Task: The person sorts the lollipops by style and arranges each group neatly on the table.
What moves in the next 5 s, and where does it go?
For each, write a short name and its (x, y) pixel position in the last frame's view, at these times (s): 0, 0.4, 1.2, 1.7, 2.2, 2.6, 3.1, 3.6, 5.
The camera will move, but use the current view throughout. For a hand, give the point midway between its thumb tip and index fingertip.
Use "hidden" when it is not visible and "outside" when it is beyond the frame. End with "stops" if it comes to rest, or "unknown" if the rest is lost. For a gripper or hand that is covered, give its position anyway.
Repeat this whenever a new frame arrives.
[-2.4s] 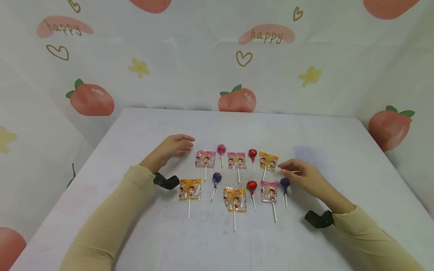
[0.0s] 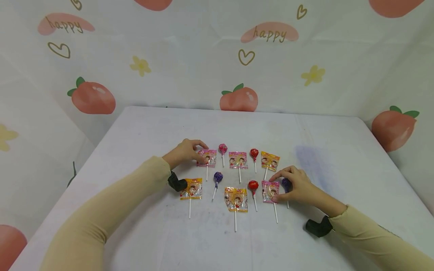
flat lollipop in pink wrapper: (207, 159) (206, 158) (202, 151) (199, 137) (200, 118) (209, 115) (213, 125) (214, 130) (218, 129)
left hand: (205, 155) (204, 156) (201, 147) (196, 132) (194, 112) (201, 111) (206, 121) (206, 126) (208, 127)

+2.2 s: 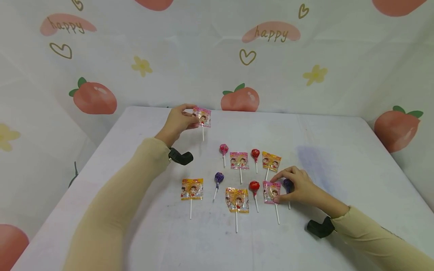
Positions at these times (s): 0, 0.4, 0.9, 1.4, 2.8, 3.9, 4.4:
flat lollipop in pink wrapper: (201, 118) (210, 115) (214, 125) (215, 131) (219, 129) (223, 128) (224, 129)
left hand: (195, 112) (202, 111) (207, 121) (207, 126) (209, 127) (213, 130) (213, 131)

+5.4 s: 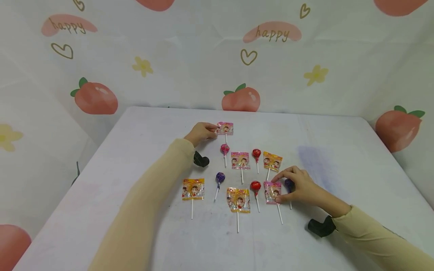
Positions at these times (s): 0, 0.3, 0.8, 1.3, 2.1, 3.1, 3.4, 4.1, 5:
flat lollipop in pink wrapper: (273, 193) (273, 193) (274, 193) (275, 191) (277, 192) (266, 140) (257, 121) (241, 115) (241, 126)
right hand: (272, 193) (272, 192) (274, 192) (276, 190) (276, 190) (266, 136) (258, 114) (240, 114) (241, 123)

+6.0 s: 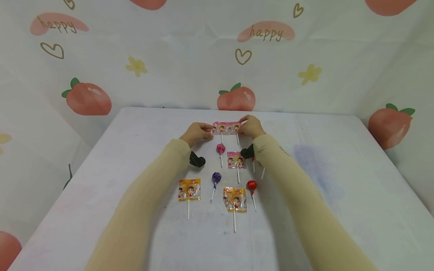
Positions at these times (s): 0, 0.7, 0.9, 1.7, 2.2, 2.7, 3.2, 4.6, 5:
flat lollipop in pink wrapper: (236, 160) (236, 160) (236, 160) (236, 160) (236, 160) (236, 160) (236, 160) (238, 154) (238, 151)
right hand: (237, 126) (236, 128) (236, 128) (241, 113) (244, 129) (237, 151) (234, 158) (237, 150) (237, 148)

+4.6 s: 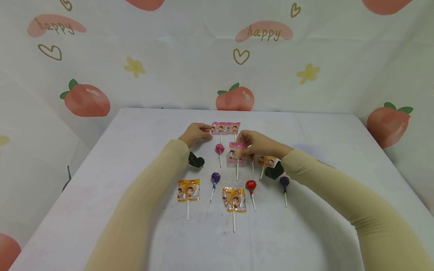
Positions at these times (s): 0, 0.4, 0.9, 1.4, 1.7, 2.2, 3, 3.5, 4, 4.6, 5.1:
flat lollipop in pink wrapper: (237, 154) (237, 151) (237, 144) (245, 128) (248, 124) (252, 118) (251, 119) (247, 123) (249, 126) stops
right hand: (236, 150) (236, 148) (236, 140) (244, 122) (249, 118) (254, 114) (254, 114) (250, 117) (252, 120) stops

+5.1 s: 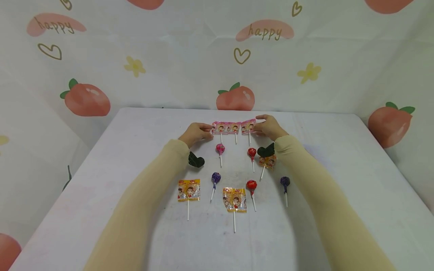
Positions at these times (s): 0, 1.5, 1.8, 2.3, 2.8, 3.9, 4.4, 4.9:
right hand: (253, 122) (254, 129) (254, 129) (254, 129) (253, 130) (272, 120) (267, 146) (263, 155)

